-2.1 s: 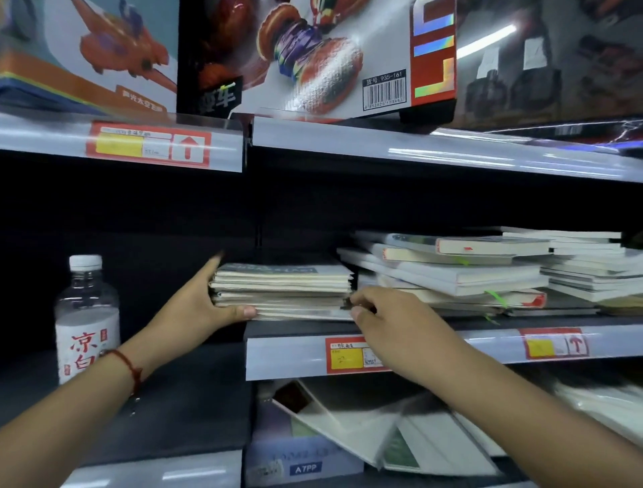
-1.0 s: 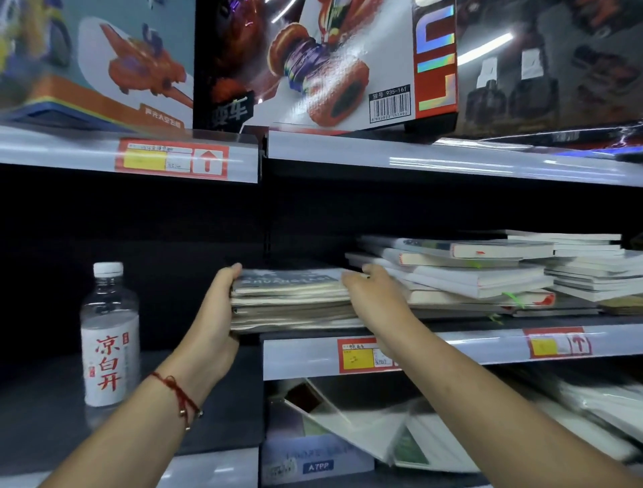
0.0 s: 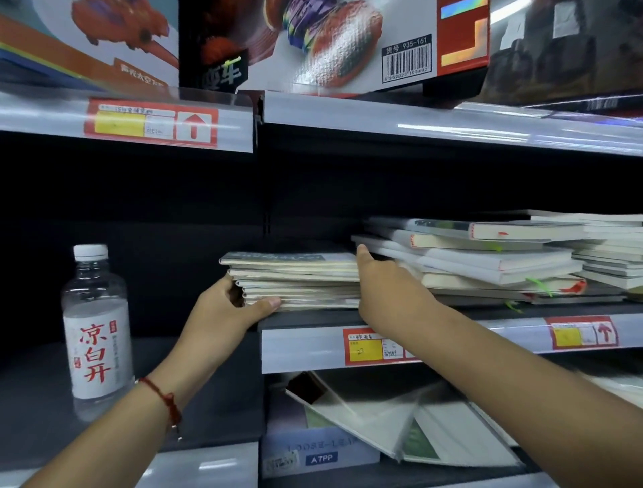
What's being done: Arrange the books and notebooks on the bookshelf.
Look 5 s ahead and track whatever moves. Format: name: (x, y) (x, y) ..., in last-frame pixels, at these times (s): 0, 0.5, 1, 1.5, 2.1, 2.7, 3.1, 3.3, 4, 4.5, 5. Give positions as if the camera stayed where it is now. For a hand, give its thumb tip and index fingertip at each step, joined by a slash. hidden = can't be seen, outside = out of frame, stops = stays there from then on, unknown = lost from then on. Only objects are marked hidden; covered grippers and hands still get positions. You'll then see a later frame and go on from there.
stack of thick notebooks with ribbon bookmarks: (474, 262) (474, 262) (474, 262) (474, 262) (474, 262) (488, 263) (468, 264) (468, 262) (463, 261) (461, 263) (452, 262)
left hand: (278, 301)/(269, 280) (271, 280)/(273, 277) (268, 262)/(251, 236) (275, 265)/(260, 241) (472, 288)/(402, 214) (502, 263)/(426, 208) (463, 264)/(411, 220) (462, 267)/(413, 216) (474, 278)/(411, 240) (434, 288)/(399, 267) (436, 287)/(396, 261)
right hand: (369, 298)/(360, 234) (372, 281)/(370, 270) (359, 273)/(361, 257) (377, 281)/(366, 252) (481, 335)/(491, 265) (553, 299)/(578, 232) (540, 276)/(542, 236) (536, 273)/(536, 234) (512, 277)/(512, 251) (515, 264)/(514, 246) (516, 265)/(513, 246)

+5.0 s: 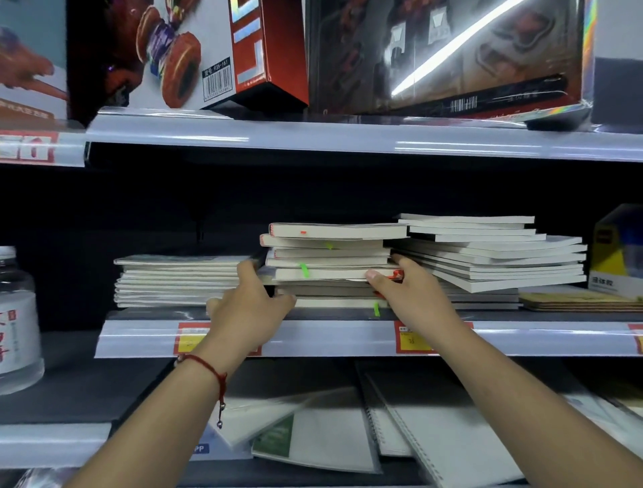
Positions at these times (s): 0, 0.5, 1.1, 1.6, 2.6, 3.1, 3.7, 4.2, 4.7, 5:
left hand: (289, 288)/(260, 263) (305, 269)/(272, 254) (301, 268)/(272, 249) (304, 271)/(277, 261) (298, 263)/(252, 233) (291, 228)/(263, 226) (290, 233)/(293, 240) (278, 232)/(290, 241) (298, 246)/(292, 239) (308, 260)/(291, 244)
right hand: (369, 267)/(391, 249) (375, 260)/(391, 251) (382, 277)/(381, 260) (381, 269)/(382, 258) (367, 283)/(380, 258) (376, 223)/(367, 237) (378, 223)/(376, 259) (384, 228)/(375, 263) (381, 241)/(364, 246) (374, 275)/(372, 252)

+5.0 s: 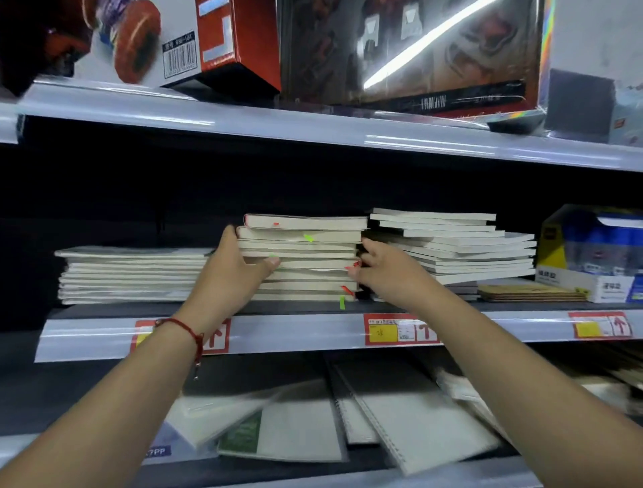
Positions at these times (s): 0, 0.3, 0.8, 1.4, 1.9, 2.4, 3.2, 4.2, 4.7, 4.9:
left hand: (279, 253)/(262, 237) (269, 257)/(261, 261) (277, 294)/(265, 271) (270, 287)/(257, 267) (260, 282)/(251, 272) (252, 258)/(239, 205) (348, 275)/(326, 223) (472, 261)/(406, 201) (437, 252)/(407, 201) (435, 255)/(421, 203)
right hand: (345, 268)/(343, 245) (347, 276)/(348, 272) (348, 263)/(350, 274) (345, 297)/(352, 270) (349, 291)/(352, 270) (329, 274)/(359, 245) (410, 287)/(415, 238) (496, 247)/(516, 210) (473, 261)/(511, 206) (471, 266)/(514, 201)

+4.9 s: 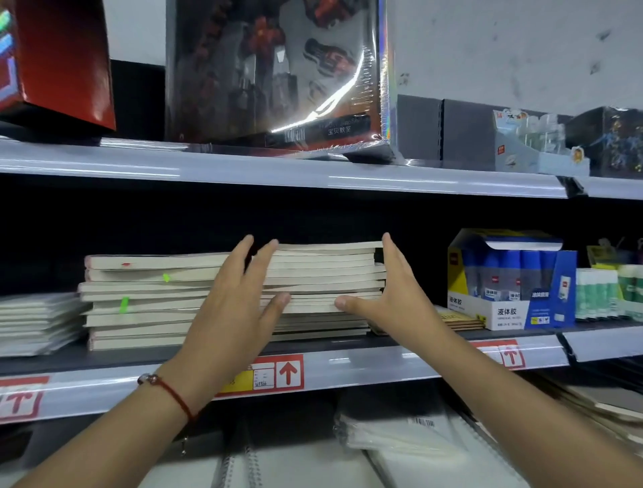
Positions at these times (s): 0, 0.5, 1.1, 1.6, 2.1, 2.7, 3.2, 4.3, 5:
tall stack of white softcover notebooks: (320, 290) (313, 290) (315, 289) (312, 291) (306, 290) (306, 285) stops
pile of white notebooks with green and red trim: (181, 465) (181, 465) (181, 465) (181, 465) (181, 465) (181, 465) (181, 465) (173, 453) (168, 467)
left hand: (291, 291)/(275, 236) (300, 294)/(297, 256) (301, 298)/(309, 258) (313, 304)/(307, 258) (317, 311)/(308, 251) (245, 454)/(256, 430) outside outside outside/(71, 455)
right hand: (335, 301)/(386, 230) (319, 304)/(372, 229) (344, 267)/(369, 249) (338, 265)/(373, 237) (336, 271)/(344, 263) (326, 407)/(312, 389) outside/(194, 460) outside outside

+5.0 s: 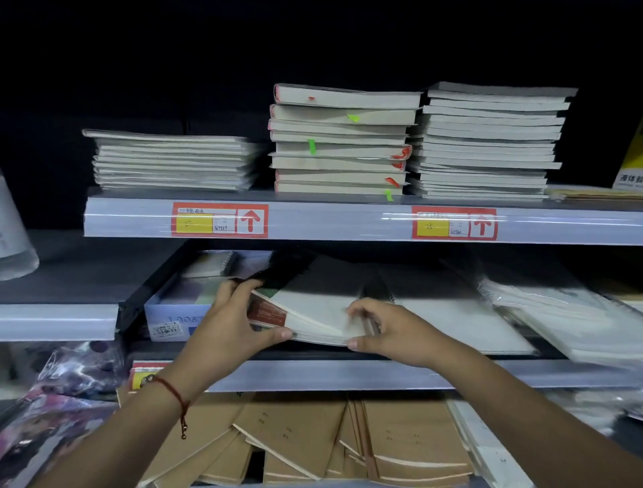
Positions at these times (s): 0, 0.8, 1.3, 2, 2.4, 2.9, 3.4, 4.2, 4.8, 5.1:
pile of white notebooks with green and red trim: (311, 305) (314, 300) (318, 299) (317, 298) (318, 298) (318, 298) (325, 297) (322, 298) (311, 296) (311, 296)
pile of white spiral notebooks: (452, 315) (452, 315) (452, 315) (452, 315) (452, 315) (452, 315) (452, 315) (452, 315) (452, 315) (440, 307)
left hand: (292, 332)/(263, 280) (282, 337)/(277, 296) (286, 324)/(283, 283) (289, 332)/(276, 301) (291, 309)/(275, 279) (291, 298)/(279, 273) (297, 314)/(291, 284) (291, 318)/(288, 296) (385, 339)/(372, 312) (471, 358)/(444, 325)
right hand: (347, 343)/(345, 315) (353, 343)/(342, 308) (361, 346)/(343, 307) (361, 339)/(343, 304) (351, 318)/(341, 291) (354, 319)/(342, 290) (361, 302)/(374, 287) (348, 321)/(365, 291) (462, 359)/(452, 321) (494, 347)/(472, 322)

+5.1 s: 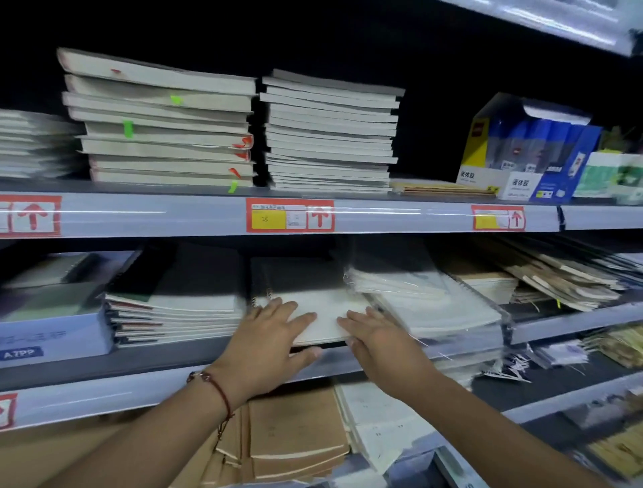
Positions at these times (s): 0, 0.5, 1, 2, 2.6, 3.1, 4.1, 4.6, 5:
pile of white spiral notebooks: (306, 300) (308, 296) (299, 292) (294, 291) (291, 290) (289, 289) (269, 292) stops
plastic-wrapped pile of white notebooks: (417, 289) (417, 289) (417, 289) (417, 289) (417, 289) (417, 289) (409, 295) (437, 296) (445, 298)
left hand: (323, 347)/(312, 317) (307, 331)/(299, 299) (281, 330)/(279, 309) (273, 336)/(276, 303) (277, 322)/(277, 299) (282, 325)/(280, 293) (366, 291)/(370, 267) (418, 316)/(403, 287) (455, 342)/(408, 273)
right hand: (351, 334)/(336, 311) (341, 324)/(341, 295) (336, 312)/(337, 289) (350, 321)/(338, 287) (355, 319)/(339, 284) (340, 333)/(340, 297) (496, 352)/(469, 305) (487, 325)/(484, 286) (497, 333)/(506, 295)

